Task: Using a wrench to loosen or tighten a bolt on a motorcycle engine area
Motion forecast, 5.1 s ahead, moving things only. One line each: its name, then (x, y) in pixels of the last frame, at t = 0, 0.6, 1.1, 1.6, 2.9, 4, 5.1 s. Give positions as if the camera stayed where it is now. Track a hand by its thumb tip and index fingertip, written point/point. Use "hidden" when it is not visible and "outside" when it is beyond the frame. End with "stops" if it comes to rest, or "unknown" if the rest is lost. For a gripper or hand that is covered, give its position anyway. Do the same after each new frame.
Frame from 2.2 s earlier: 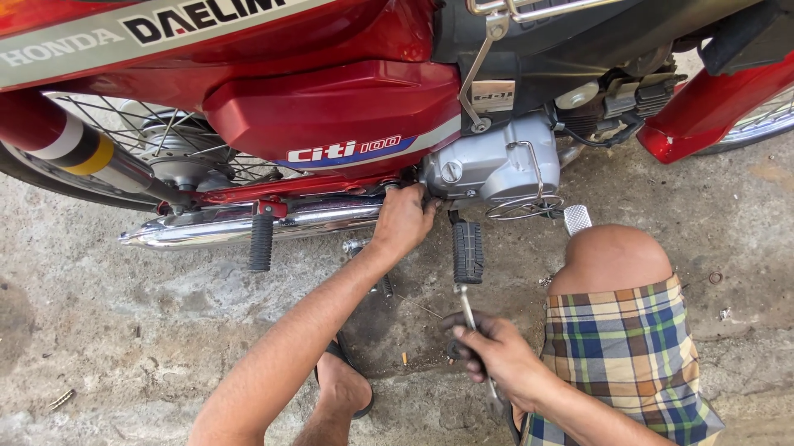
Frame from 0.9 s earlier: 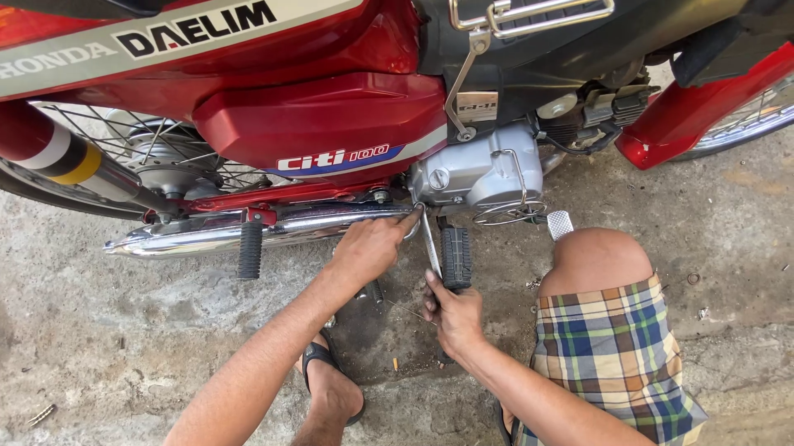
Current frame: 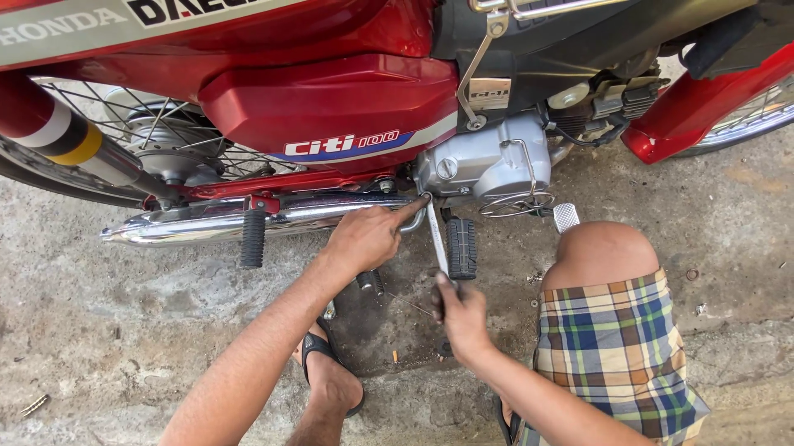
silver wrench: (440, 255) (423, 255) (448, 290) (433, 297) (414, 293) (415, 291) (434, 266)
left hand: (394, 235)/(423, 205) (395, 232)/(422, 203) (395, 239)/(388, 246) (395, 237)/(385, 243) (388, 246)/(379, 250) (385, 244)/(376, 248) (399, 249)/(398, 201)
right hand: (438, 277)/(432, 296) (415, 276)/(410, 284) (460, 317)/(454, 319) (447, 321)/(456, 340) (429, 298)/(430, 291) (426, 306)/(432, 293) (455, 271)/(456, 282)

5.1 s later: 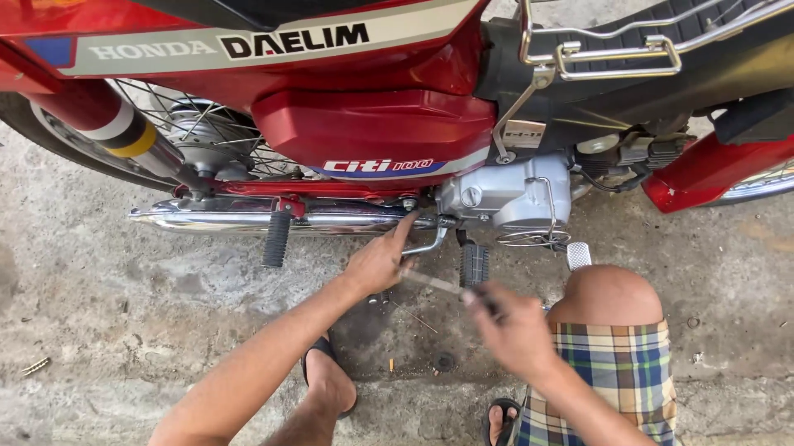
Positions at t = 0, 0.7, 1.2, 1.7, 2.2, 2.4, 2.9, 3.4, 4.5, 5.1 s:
silver wrench: (447, 286) (484, 219) (436, 273) (477, 240) (438, 275) (486, 224) (427, 270) (477, 236) (424, 271) (455, 264)
left hand: (412, 262)/(417, 216) (408, 261)/(432, 220) stops
right hand: (467, 294)/(466, 303) (501, 212)/(503, 220) (425, 301)/(426, 308) (485, 250)/(485, 268) (426, 306)/(434, 300) (497, 243)/(497, 246) (405, 307)/(417, 315) (485, 240)/(485, 255) (401, 303)/(411, 309) (447, 284)/(451, 298)

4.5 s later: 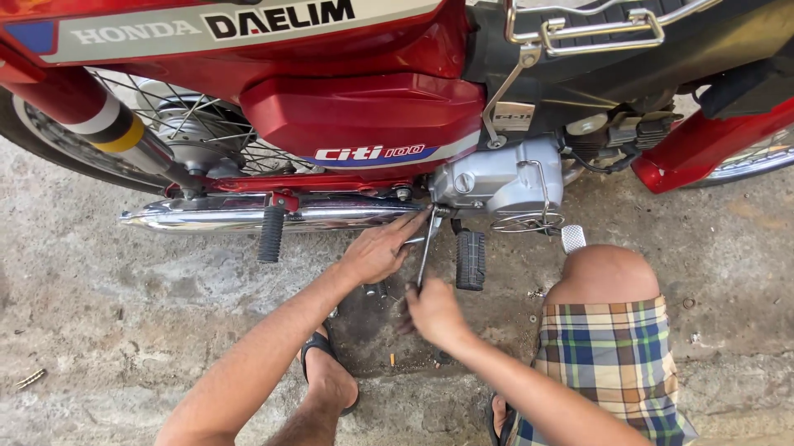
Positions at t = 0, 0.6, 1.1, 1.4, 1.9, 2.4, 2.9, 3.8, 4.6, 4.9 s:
silver wrench: (423, 261) (454, 253) (462, 247) (453, 253) (466, 243) (415, 258) (481, 212) (479, 230) (480, 224) (415, 259)
right hand: (402, 294)/(412, 301) (447, 273)/(451, 287) (464, 264)/(464, 279) (448, 267)/(452, 281) (462, 265)/(466, 272) (402, 288)/(412, 272) (487, 210)/(494, 217) (480, 244)/(483, 249) (482, 229)/(484, 245) (407, 284)/(411, 282)

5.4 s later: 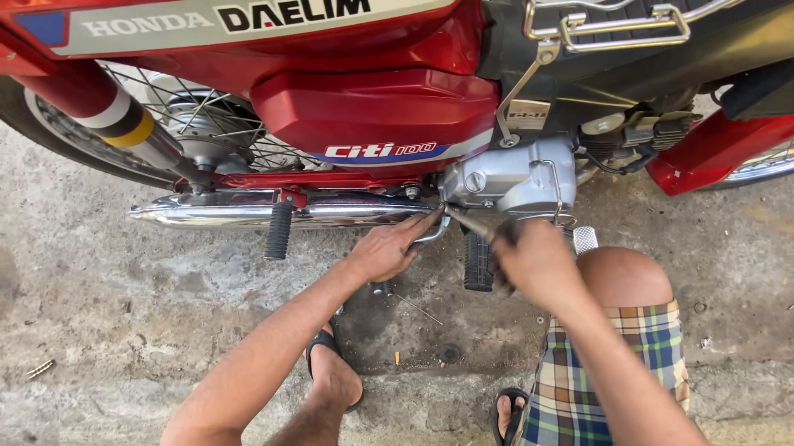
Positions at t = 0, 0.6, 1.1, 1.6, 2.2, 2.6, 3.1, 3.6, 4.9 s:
silver wrench: (483, 230) (487, 214) (437, 251) (448, 264) (490, 223) (436, 252) (446, 261) (493, 213) (435, 260)
right hand: (478, 253)/(482, 255) (490, 221)/(494, 234) (428, 294)/(437, 283) (436, 289)/(443, 289) (495, 226)/(493, 240) (420, 301)/(429, 289) (436, 286)/(442, 286) (503, 219)/(510, 222) (425, 290)/(428, 284)

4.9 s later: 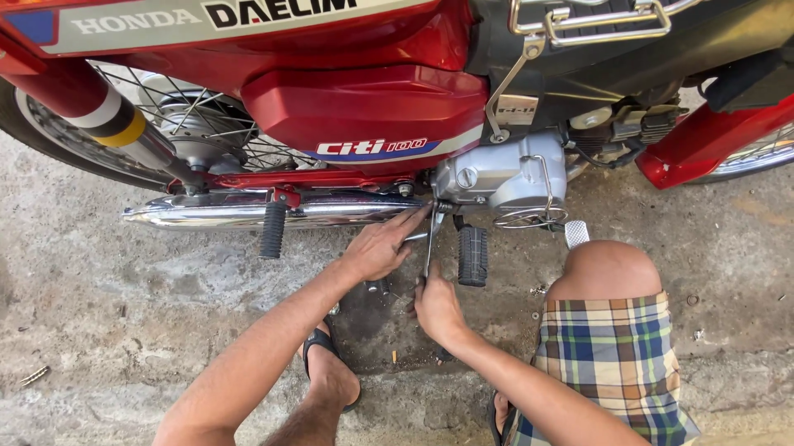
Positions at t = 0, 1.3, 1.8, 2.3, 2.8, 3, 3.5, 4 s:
silver wrench: (428, 254) (446, 256) (430, 259) (460, 249) (430, 255) (427, 249) (482, 217) (458, 251)
right hand: (418, 285)/(422, 279) (441, 289)/(444, 289) (413, 288)/(417, 294) (463, 263)/(458, 270) (411, 286)/(416, 299) (417, 281)/(415, 285) (492, 222)/(488, 237) (461, 273)/(467, 293)

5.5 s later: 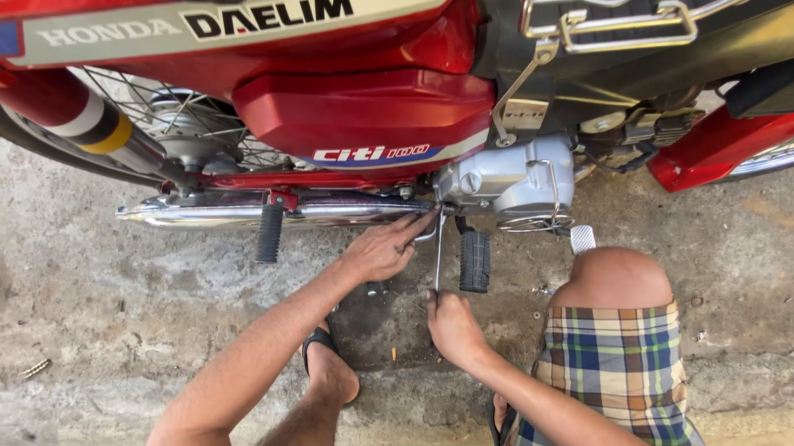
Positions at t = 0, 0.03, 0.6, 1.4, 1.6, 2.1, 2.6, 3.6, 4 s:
silver wrench: (438, 263) (435, 263) (434, 265) (453, 263) (453, 264) (420, 255) (449, 263) (422, 260) (445, 264)
right hand: (426, 299)/(423, 323) (420, 299)/(420, 323) (422, 299)/(417, 313) (451, 293)/(448, 326) (446, 292)/(442, 321) (401, 279)/(397, 308) (443, 290)/(428, 302) (409, 278)/(404, 302) (438, 291)/(427, 307)

